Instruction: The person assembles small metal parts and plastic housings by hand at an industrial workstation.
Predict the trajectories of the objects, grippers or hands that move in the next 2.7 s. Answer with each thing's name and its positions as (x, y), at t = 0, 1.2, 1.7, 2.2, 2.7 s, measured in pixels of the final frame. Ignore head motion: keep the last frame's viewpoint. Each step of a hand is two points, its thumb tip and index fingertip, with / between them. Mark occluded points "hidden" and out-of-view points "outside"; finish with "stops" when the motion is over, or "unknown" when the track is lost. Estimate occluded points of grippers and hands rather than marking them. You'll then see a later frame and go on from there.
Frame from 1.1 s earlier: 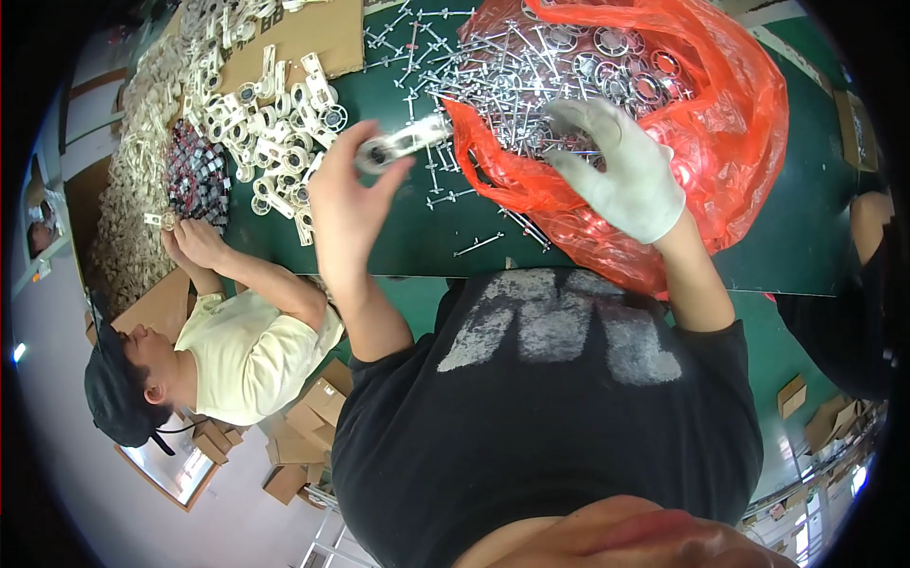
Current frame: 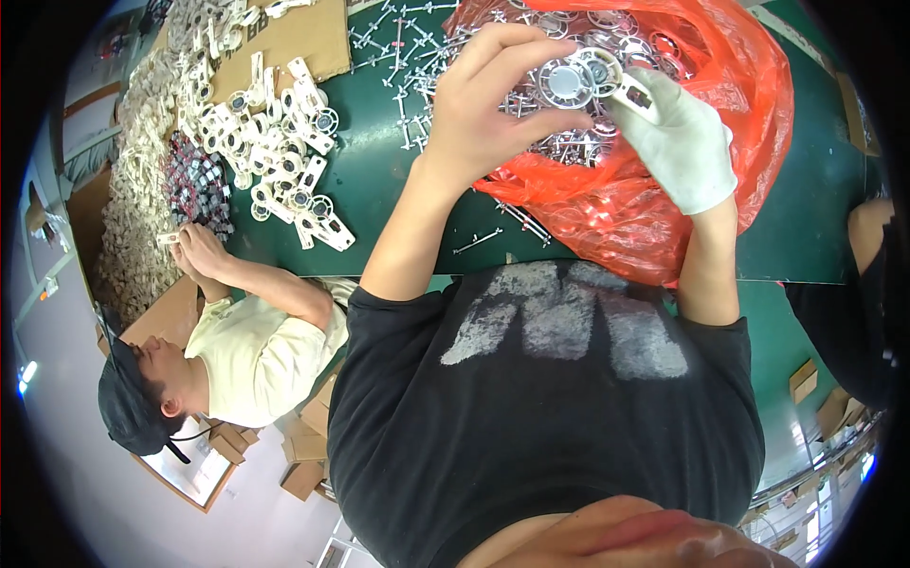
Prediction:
white plastic housing: (614, 81) hidden (583, 131) hidden hidden
white plastic housing: (310, 133) (310, 133) (310, 133) (310, 133) (320, 108)
left hand: (582, 120)/(574, 51) (566, 154)/(624, 113) (596, 150)/(611, 113) outside (335, 120)/(310, 108)
right hand: (613, 102)/(621, 75) (582, 146)/(575, 151) (565, 152)/(569, 124) (571, 134)/(565, 105) (563, 141)/(553, 120)

